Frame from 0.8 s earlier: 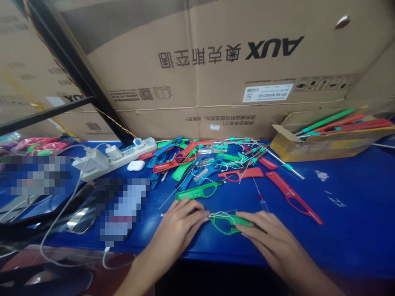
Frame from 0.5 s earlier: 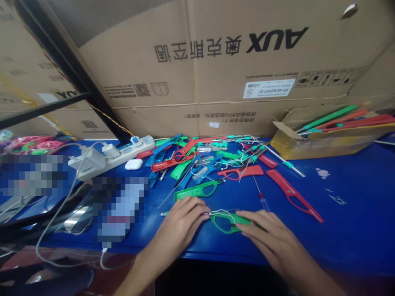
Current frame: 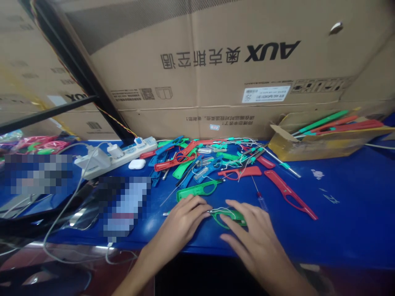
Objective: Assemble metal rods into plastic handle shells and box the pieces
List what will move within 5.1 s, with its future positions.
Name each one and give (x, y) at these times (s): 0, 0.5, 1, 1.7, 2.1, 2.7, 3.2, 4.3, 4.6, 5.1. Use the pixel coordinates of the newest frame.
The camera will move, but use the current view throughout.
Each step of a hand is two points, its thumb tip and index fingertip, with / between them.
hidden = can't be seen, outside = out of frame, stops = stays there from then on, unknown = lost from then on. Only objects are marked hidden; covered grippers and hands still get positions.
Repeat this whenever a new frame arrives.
left hand: (208, 215)/(215, 211) (209, 217)/(216, 213) (210, 218)/(217, 213) (211, 217)/(218, 211) (208, 217)/(223, 211) (206, 217)/(224, 213) (206, 218)/(223, 214) (208, 218)/(224, 214) (213, 217)/(225, 214) (211, 219)/(226, 217)
right hand: (228, 233)/(222, 217) (217, 236)/(212, 216) (231, 231)/(221, 223) (238, 225)/(231, 214) (233, 228)/(226, 212) (239, 224)/(228, 216) (237, 227)/(228, 216) (236, 225)/(231, 216) (244, 219)/(235, 214) (239, 213)/(239, 220)

